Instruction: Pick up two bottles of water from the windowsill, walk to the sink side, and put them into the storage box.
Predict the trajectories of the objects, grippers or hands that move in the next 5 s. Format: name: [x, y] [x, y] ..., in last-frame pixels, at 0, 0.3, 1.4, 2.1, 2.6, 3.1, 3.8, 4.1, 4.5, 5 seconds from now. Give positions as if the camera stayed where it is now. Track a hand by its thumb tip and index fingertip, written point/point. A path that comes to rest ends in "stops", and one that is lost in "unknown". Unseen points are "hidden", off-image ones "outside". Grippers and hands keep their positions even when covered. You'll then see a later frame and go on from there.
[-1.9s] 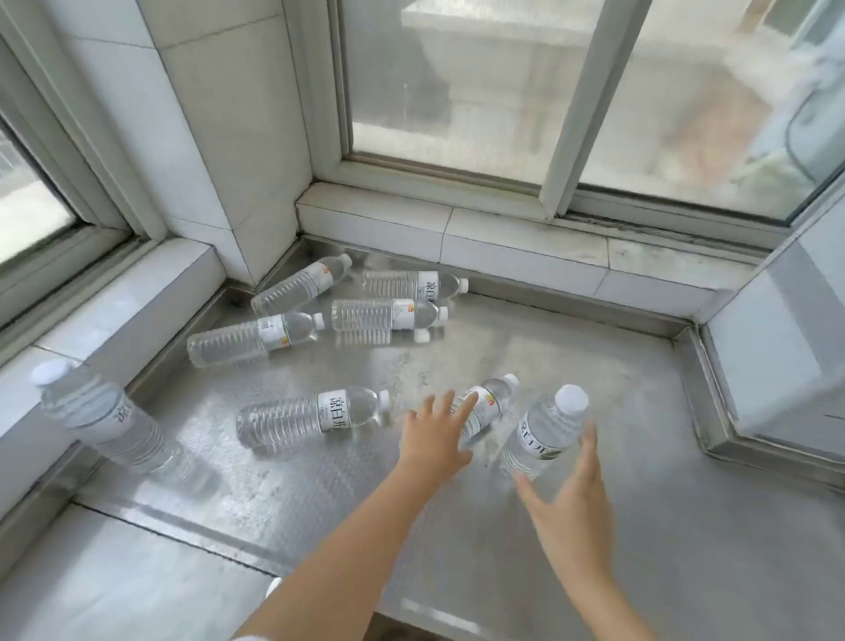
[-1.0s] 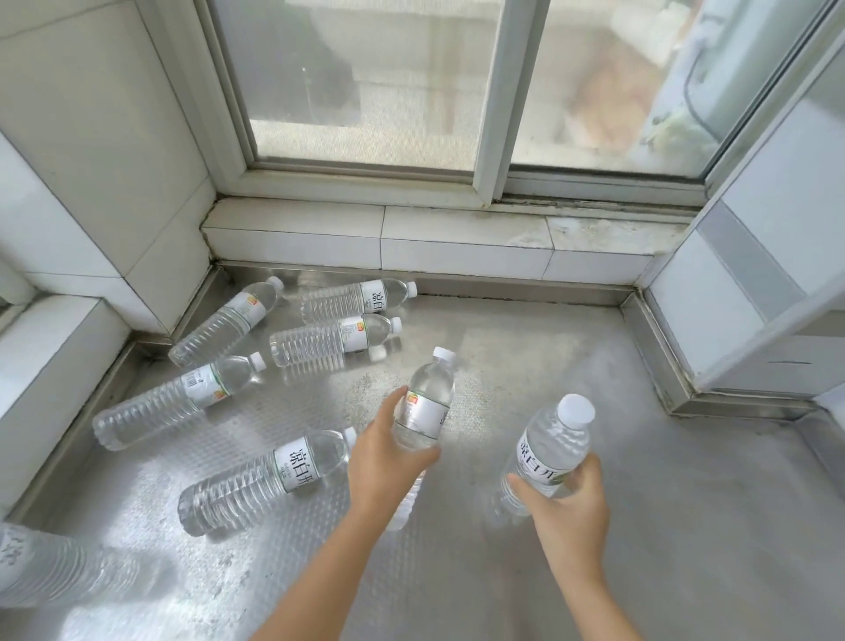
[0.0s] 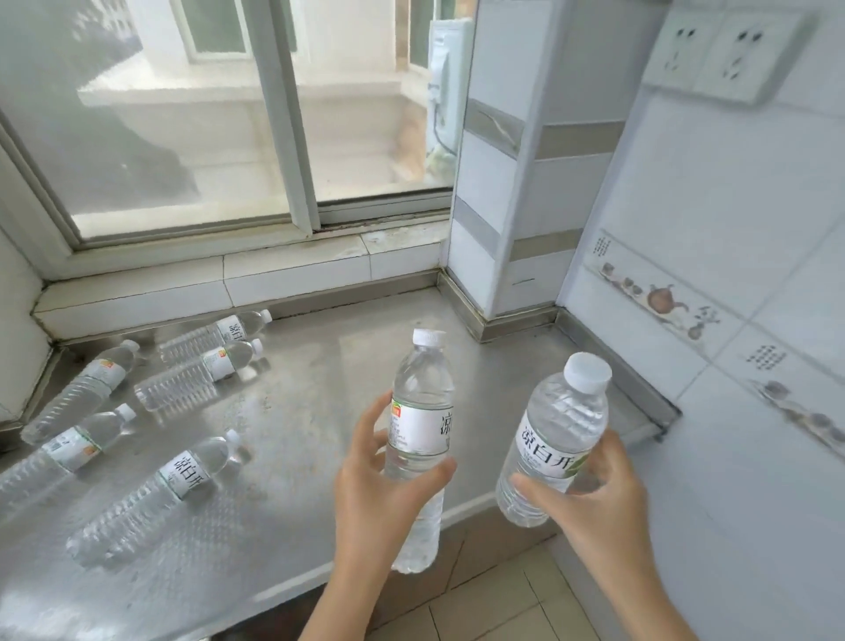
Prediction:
clear water bottle with white cap: [420, 449] [668, 577] hidden hidden hidden hidden hidden hidden hidden hidden
clear water bottle with white cap: [552, 443] outside hidden hidden hidden hidden hidden hidden hidden hidden
left hand: [457, 470]/[403, 397] [697, 615]/[671, 511] unknown
right hand: [514, 491]/[555, 440] outside unknown

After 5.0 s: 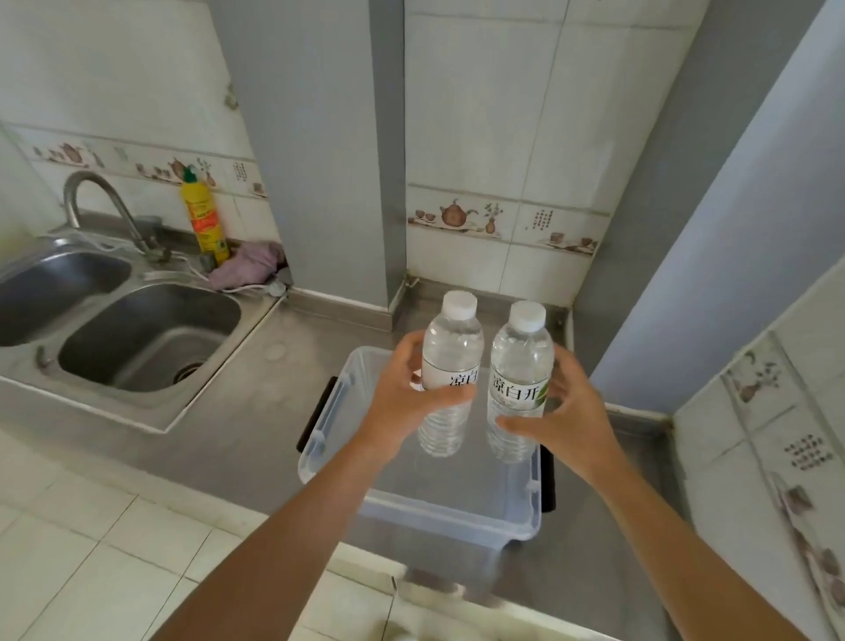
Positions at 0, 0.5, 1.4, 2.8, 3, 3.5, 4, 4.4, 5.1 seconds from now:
clear water bottle with white cap: [449, 377] [467, 370] [468, 377] [446, 404] [446, 404] hidden hidden hidden hidden
clear water bottle with white cap: [519, 383] [515, 382] [513, 396] [509, 398] [509, 398] [509, 398] hidden hidden hidden
left hand: [473, 394]/[443, 342] [476, 396]/[463, 351] [466, 399]/[470, 353] [466, 582]/[478, 502] outside unknown
right hand: [497, 431]/[527, 350] [494, 409]/[517, 350] [499, 413]/[520, 366] [539, 640]/[590, 586] outside unknown

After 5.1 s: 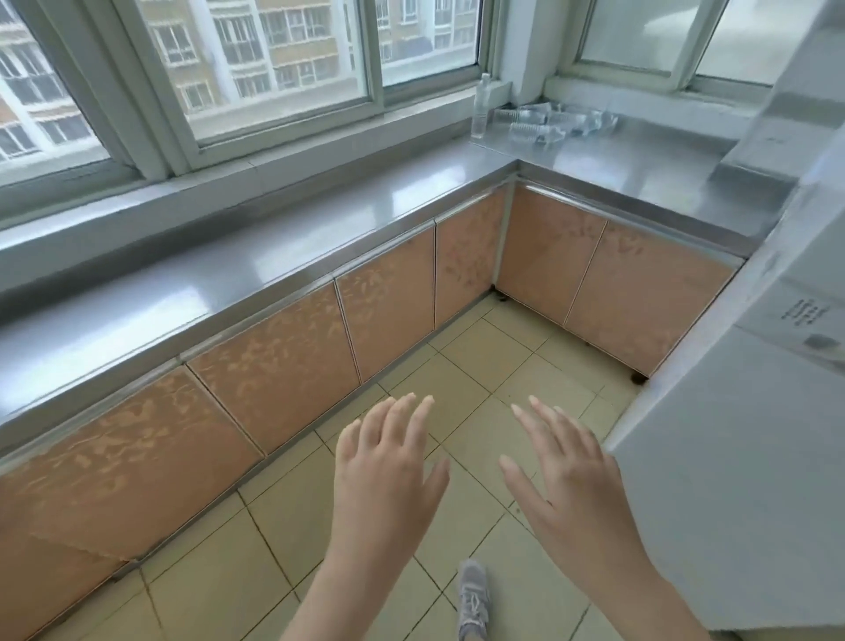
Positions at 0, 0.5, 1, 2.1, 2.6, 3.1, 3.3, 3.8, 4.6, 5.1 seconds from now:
clear water bottle with white cap: [481, 107] [481, 107] [481, 107] [481, 107] [481, 107] [481, 107] [481, 107] [482, 108] [488, 85] [503, 74]
clear water bottle with white cap: [535, 133] [535, 133] [535, 133] [535, 133] [537, 135] [540, 133] [536, 133] [529, 135] [534, 113] [534, 84]
left hand: [441, 461]/[423, 413] [488, 256]/[473, 244] [502, 178]/[496, 168] [523, 124]/[521, 113] [519, 138]/[527, 126] [537, 138]/[528, 135] [523, 126]/[509, 125] [493, 120]/[473, 118] [498, 102]/[485, 99] [513, 86]/[485, 88]
right hand: [509, 462]/[509, 406] [529, 246]/[531, 231] [536, 157]/[543, 153] [550, 100]/[554, 102] [541, 121]/[547, 119] [536, 126]/[552, 125] [528, 129]/[548, 124] [519, 133]/[536, 125] [529, 114]/[537, 100] [530, 93]/[530, 70]

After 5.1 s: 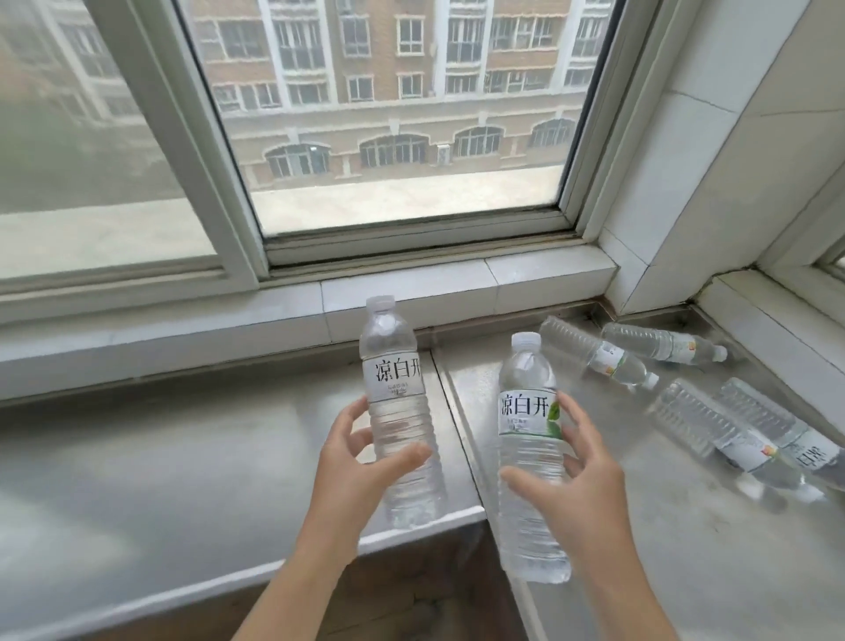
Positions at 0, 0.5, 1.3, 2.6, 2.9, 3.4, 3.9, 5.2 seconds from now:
clear water bottle with white cap: [400, 412] outside hidden hidden hidden hidden hidden hidden
clear water bottle with white cap: [531, 456] outside hidden hidden hidden hidden hidden hidden
left hand: [431, 449]/[373, 394] outside unknown
right hand: [500, 477]/[548, 390] outside/[236, 503] unknown

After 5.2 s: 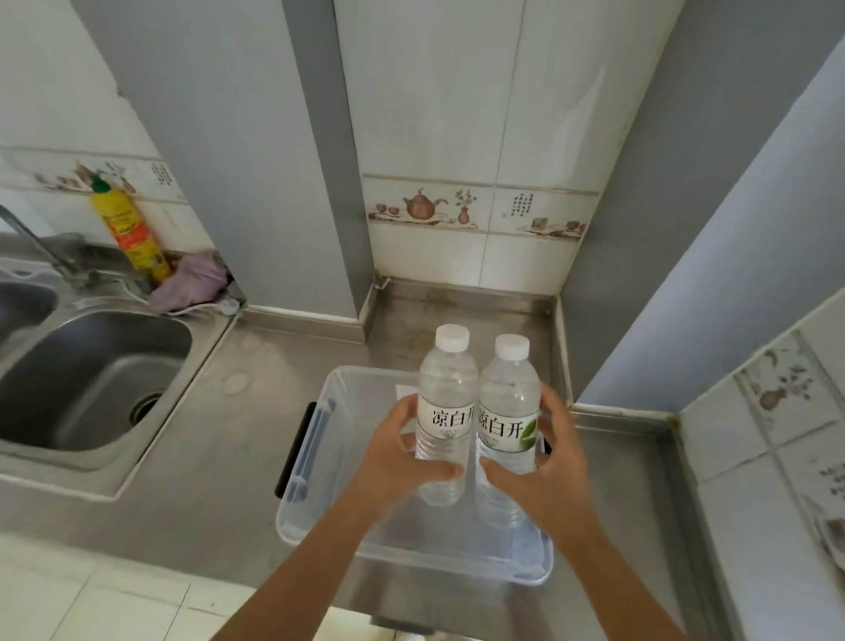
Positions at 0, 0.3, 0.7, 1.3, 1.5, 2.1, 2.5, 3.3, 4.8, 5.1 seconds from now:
clear water bottle with white cap: [446, 416] [447, 450] [455, 453] [450, 459] [451, 460] [446, 469] [446, 469] hidden hidden hidden
clear water bottle with white cap: [507, 430] [511, 450] [511, 469] [503, 466] [503, 467] [502, 472] [502, 472] hidden hidden hidden
left hand: [460, 476]/[437, 405] [455, 492]/[442, 424] [453, 497]/[438, 435] [462, 512]/[434, 415] [451, 511]/[434, 415] [428, 500]/[424, 442] outside/[509, 557] unknown
right hand: [477, 463]/[522, 387] [475, 469]/[514, 413] [489, 490]/[521, 432] [484, 480]/[522, 409] [478, 485]/[528, 405] [509, 518]/[555, 454] outside unknown

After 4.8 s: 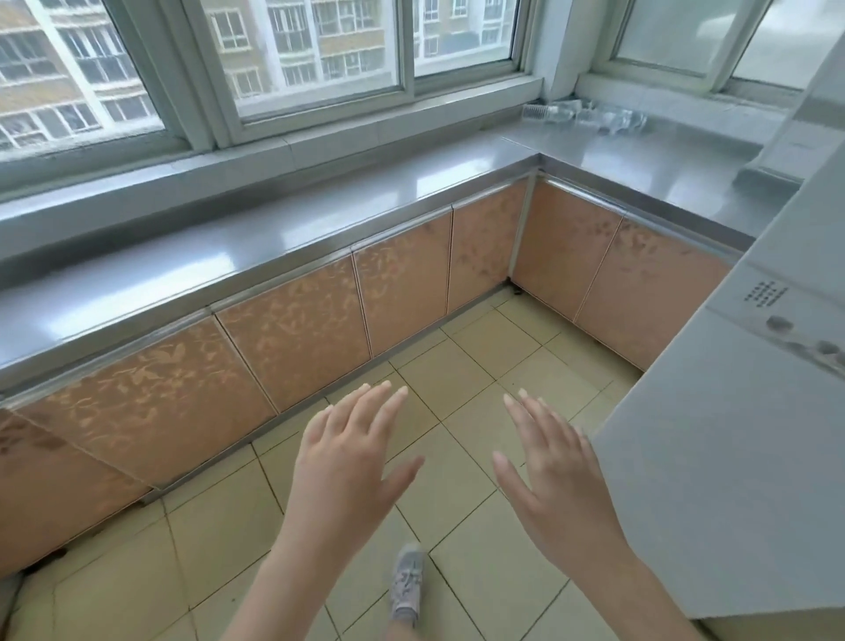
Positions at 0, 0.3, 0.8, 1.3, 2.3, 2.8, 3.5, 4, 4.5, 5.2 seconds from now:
clear water bottle with white cap: [603, 120] [603, 120] [603, 120] [603, 120] [603, 120] [603, 120] [603, 120] [601, 132] [600, 138] [593, 147]
left hand: [418, 455]/[398, 400] [446, 309]/[434, 284] [515, 209]/[506, 194] [555, 152]/[545, 147] [565, 105]/[559, 98] [561, 100]/[555, 94] [551, 120]/[547, 112] [554, 123]/[546, 123] stops
right hand: [504, 453]/[507, 393] [515, 302]/[522, 277] [564, 190]/[571, 181] [596, 134]/[599, 128] [594, 98]/[597, 95] [588, 98]/[590, 103] [579, 109]/[585, 102] [577, 124]/[581, 125] [588, 126]/[585, 117] [600, 134]/[585, 131]

